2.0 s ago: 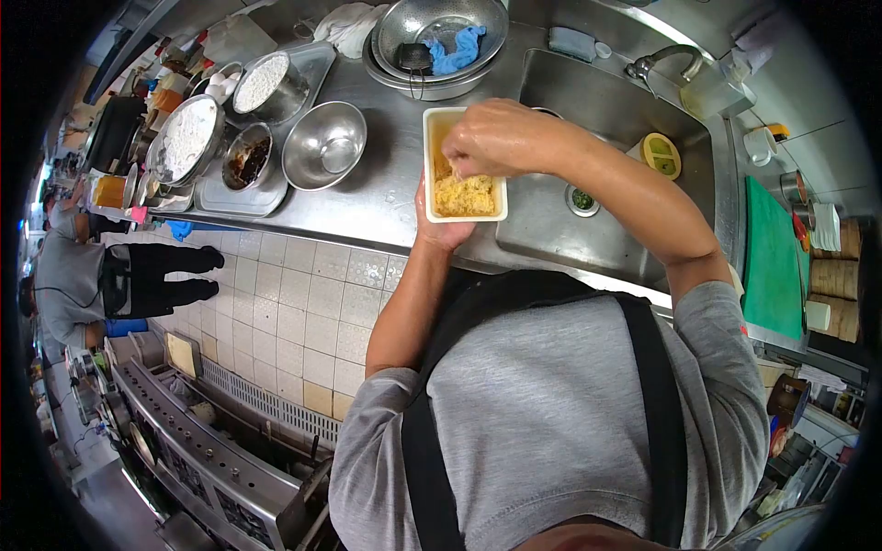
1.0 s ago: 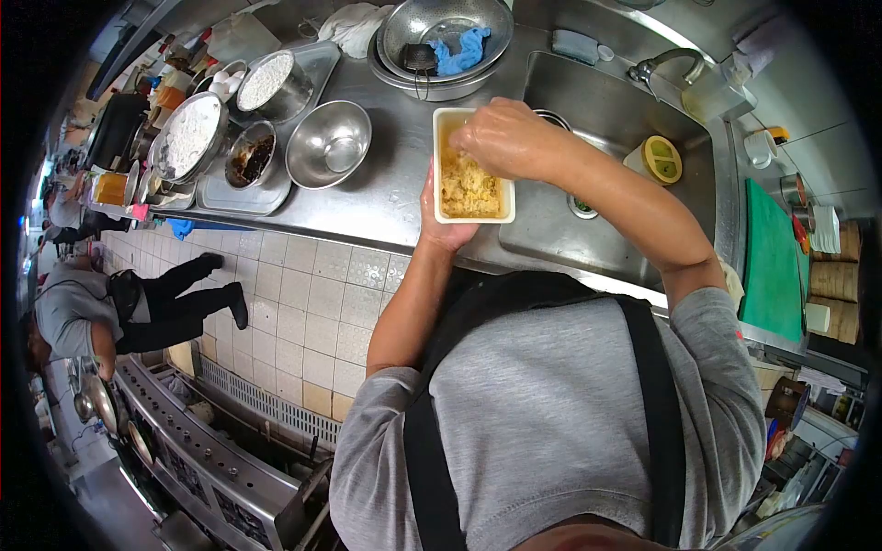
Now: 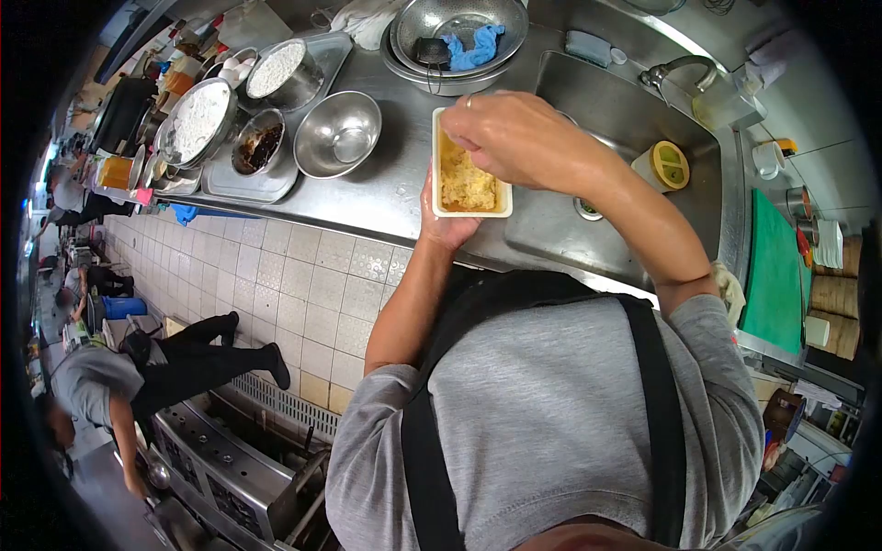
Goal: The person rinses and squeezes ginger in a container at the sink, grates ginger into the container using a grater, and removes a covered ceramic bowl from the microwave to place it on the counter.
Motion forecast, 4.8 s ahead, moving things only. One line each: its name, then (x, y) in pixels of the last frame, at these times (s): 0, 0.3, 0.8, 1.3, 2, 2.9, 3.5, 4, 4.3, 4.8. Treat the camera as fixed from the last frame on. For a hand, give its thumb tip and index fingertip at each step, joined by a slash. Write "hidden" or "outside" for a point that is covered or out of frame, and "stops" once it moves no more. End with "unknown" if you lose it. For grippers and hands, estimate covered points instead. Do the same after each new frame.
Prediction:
white rectangular plastic container: (471, 168) (471, 169) (470, 170) (465, 171) (465, 171) (465, 171) (465, 171) (465, 171) (465, 171) (351, 254)
metal hand grater: (430, 52) (430, 52) (430, 52) (430, 52) (430, 52) (430, 52) (430, 52) (430, 52) (430, 52) (474, 23)
left hand: (433, 162)/(464, 144) (440, 166)/(470, 151) (432, 167)/(458, 159) (432, 126)/(443, 117) (656, 150)/(652, 144) (582, 213)/(584, 189) (544, 246)/(543, 219) (457, 254)/(439, 236) (483, 225)/(424, 172) (381, 284)/(320, 275)
right hand: (473, 149)/(463, 135) (484, 172)/(471, 169) (493, 132)/(496, 127) (542, 110)/(546, 115) (665, 94)/(663, 101) (653, 116)/(655, 104) (660, 120)/(663, 99) (586, 192)/(577, 188) (490, 86)/(473, 59) outside

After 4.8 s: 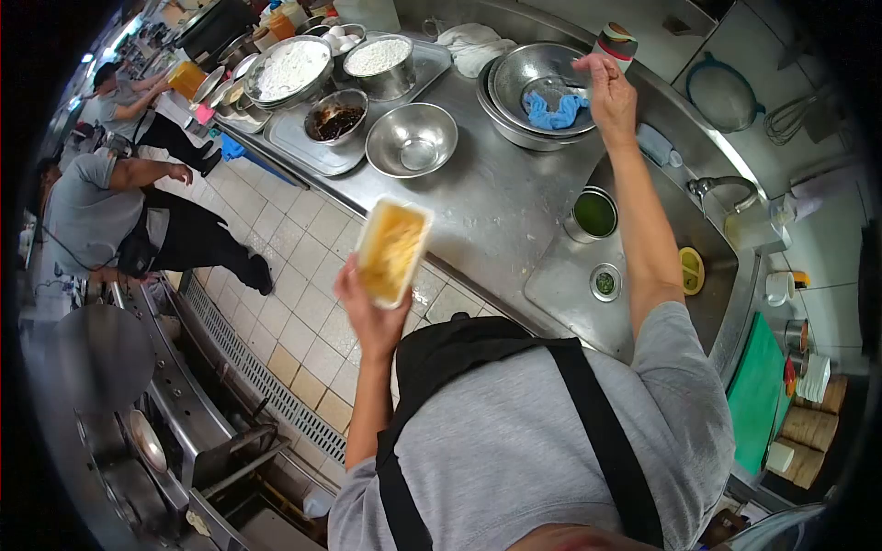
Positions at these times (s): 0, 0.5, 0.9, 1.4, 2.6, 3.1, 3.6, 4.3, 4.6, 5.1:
white rectangular plastic container: (391, 251) (347, 444) (289, 402) (184, 314) (135, 195) (133, 157) (135, 137) (144, 130) (141, 148) (135, 134)
metal hand grater: (568, 91) hidden hidden hidden hidden hidden (155, 166) (167, 109) (175, 95) (162, 95)
blue cloth: (554, 112) (531, 76) (272, 247) (270, 221) (140, 189) (138, 143) (148, 155) (160, 90) (163, 88) (168, 89)
left hand: (408, 287)/(359, 257) (364, 435)/(346, 461) (305, 401)/(285, 417) (197, 325)/(173, 335) (136, 198)/(131, 209) (132, 166)/(125, 166) (135, 145)/(127, 143) (145, 132)/(137, 139) (143, 147)/(136, 157) (136, 136)/(130, 142)
right hand: (590, 61)/(577, 62) (525, 64)/(536, 51) (246, 226)/(259, 216) (253, 219)/(265, 209) (139, 200)/(138, 193) (136, 139)/(136, 140) (145, 138)/(141, 144) (159, 83)/(156, 89) (161, 82)/(163, 84) (164, 87)/(166, 87)

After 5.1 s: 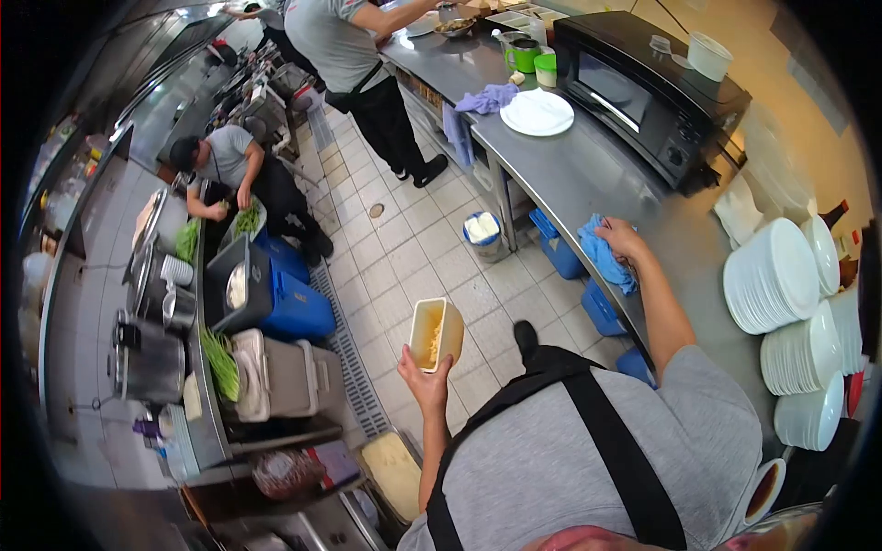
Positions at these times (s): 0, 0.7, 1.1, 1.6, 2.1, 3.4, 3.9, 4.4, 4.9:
white rectangular plastic container: (436, 335) (342, 229) (339, 139) (409, 76) (458, 65) (460, 68) stops
metal hand grater: (580, 256) (437, 127) (456, 90) (446, 61) (437, 36) (444, 40) (449, 54) (442, 48) (444, 47)
blue cloth: (604, 253) (405, 99) (444, 57) (474, 47) stops
peeled ginger piece: (517, 79) (517, 79) (517, 79) (517, 79) (517, 79) (517, 79) (517, 79) (521, 75) (503, 66)
left hand: (449, 358)/(404, 347) (345, 230)/(319, 231) (336, 146)/(311, 130) (398, 80)/(384, 57) (438, 66)/(438, 42) (442, 63)/(449, 39) (436, 66)/(447, 45) (429, 59)/(437, 41) (430, 52)/(438, 51)
right hand: (595, 230)/(599, 233) (407, 82)/(409, 86) (442, 40)/(451, 44) (458, 31)/(463, 39) (450, 9)/(440, 23) (452, 13)/(444, 27) (413, 47)/(421, 48) (506, 66)/(516, 61) (487, 53)/(500, 56)

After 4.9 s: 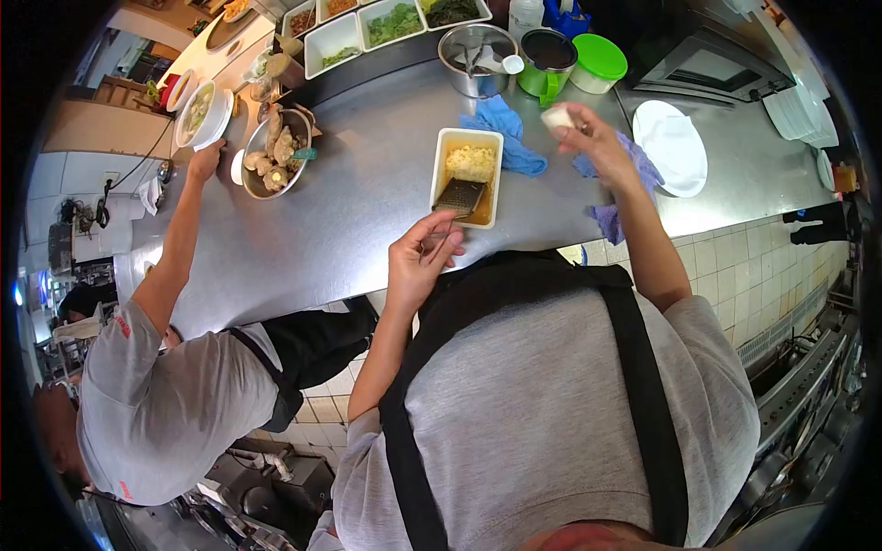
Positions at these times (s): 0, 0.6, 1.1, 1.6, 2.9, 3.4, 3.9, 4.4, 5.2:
metal hand grater: (459, 198) (446, 188) (462, 177) (459, 179) (458, 192) (455, 193) (451, 188) (397, 179) (251, 235)
peeled ginger piece: (557, 120) (526, 138) (490, 147) (489, 151) (474, 162) (463, 165) (465, 164) (396, 215) (260, 261)
left hand: (458, 239)/(456, 218) (432, 264)/(419, 212) (457, 215)/(465, 214) (456, 220)/(459, 227) (464, 224)/(468, 223) (460, 224)/(464, 223) (456, 222)/(458, 218) (386, 224)/(411, 216) (252, 268)/(268, 261)
right hand: (560, 127)/(556, 109) (541, 127)/(512, 131) (484, 166)/(482, 140) (477, 158)/(482, 145) (464, 180)/(474, 161) (458, 194)/(460, 169) (466, 176)/(462, 156) (388, 205)/(367, 175) (305, 9)/(310, 6)

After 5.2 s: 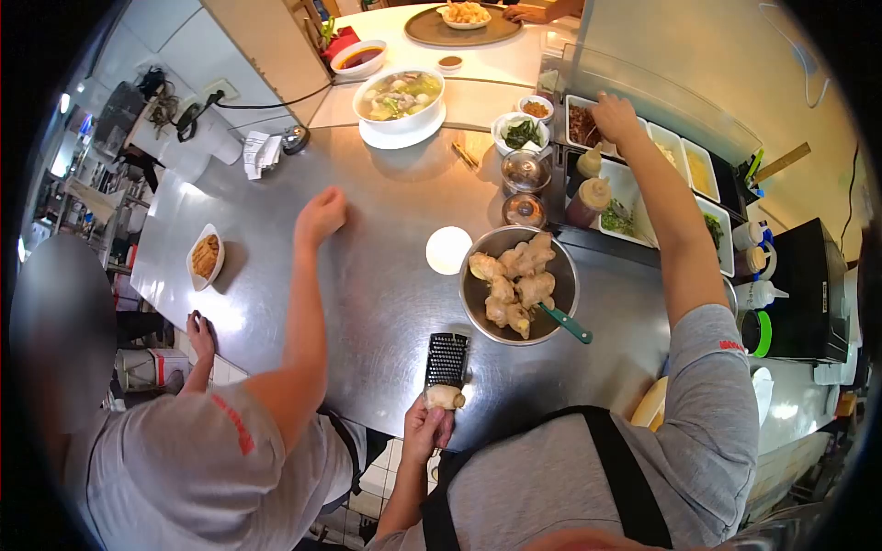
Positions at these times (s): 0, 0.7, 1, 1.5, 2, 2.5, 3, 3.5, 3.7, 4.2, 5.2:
metal hand grater: (446, 362) (446, 358) (446, 358) (446, 358) (445, 358) (447, 360) (437, 360) (432, 359) (433, 359) (456, 383) (673, 439)
peeled ginger piece: (444, 397) (448, 394) (447, 394) (448, 394) (446, 394) (448, 397) (443, 399) (438, 398) (440, 396) (464, 417) (656, 466)
small condiment spoon: hidden hidden hidden (593, 122) (588, 119) (594, 108) (442, 70) (484, 93) (508, 108) (587, 168) hidden
left hand: (438, 406)/(449, 398) (442, 404)/(450, 395) (442, 404)/(450, 395) (442, 406)/(450, 394) (442, 404)/(449, 393) (442, 406)/(451, 396) (437, 408)/(445, 394) (434, 407)/(441, 395) (435, 407)/(443, 394) (459, 430)/(470, 420) (653, 466)/(648, 468)
right hand: (595, 113)/(597, 112) (608, 117)/(608, 119) (603, 120)/(600, 118) (612, 127)/(608, 124) (604, 125)/(596, 119) (617, 116)/(610, 112) (464, 66)/(461, 66) (498, 42)/(504, 42) (586, 90)/(592, 89) (608, 173)/(600, 158) (654, 480)/(666, 463)

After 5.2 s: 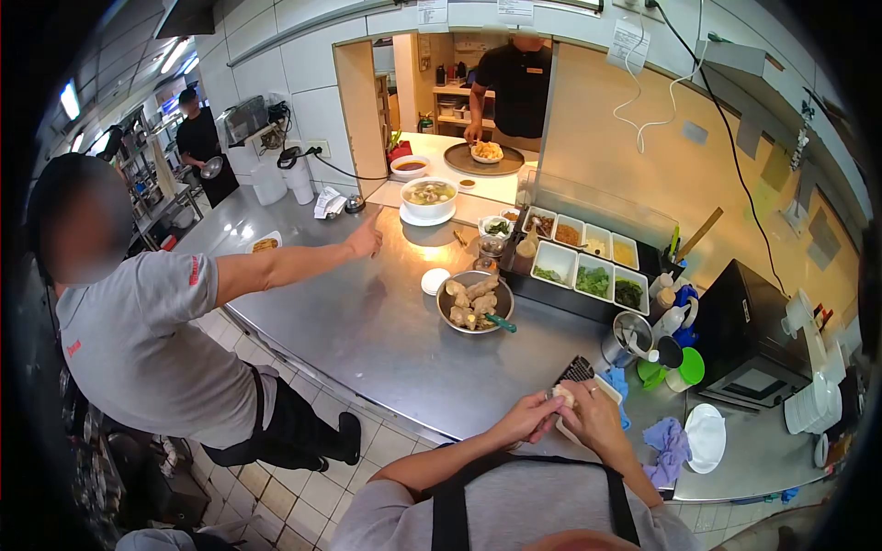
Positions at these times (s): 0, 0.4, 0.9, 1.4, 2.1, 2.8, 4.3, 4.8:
metal hand grater: (573, 373) (572, 373) (394, 299) (362, 281) (369, 288) (511, 366) (599, 348) (599, 348)
peeled ginger piece: (562, 397) (557, 399) (389, 322) (362, 302) (368, 310) (499, 384) (605, 365) (605, 365)
left hand: (560, 397)/(560, 411) (551, 397)/(553, 410) (384, 326)/(389, 334) (358, 305)/(362, 308) (364, 315)/(366, 316) (495, 383)/(490, 392) (714, 476)/(716, 462) (800, 402)/(806, 386)
right hand: (563, 409)/(568, 386) (556, 412)/(560, 388) (433, 247)/(426, 220) (434, 37)/(429, 24) (470, 58)/(475, 43) (542, 459)/(544, 437) (758, 433)/(765, 428) (762, 413)/(767, 409)

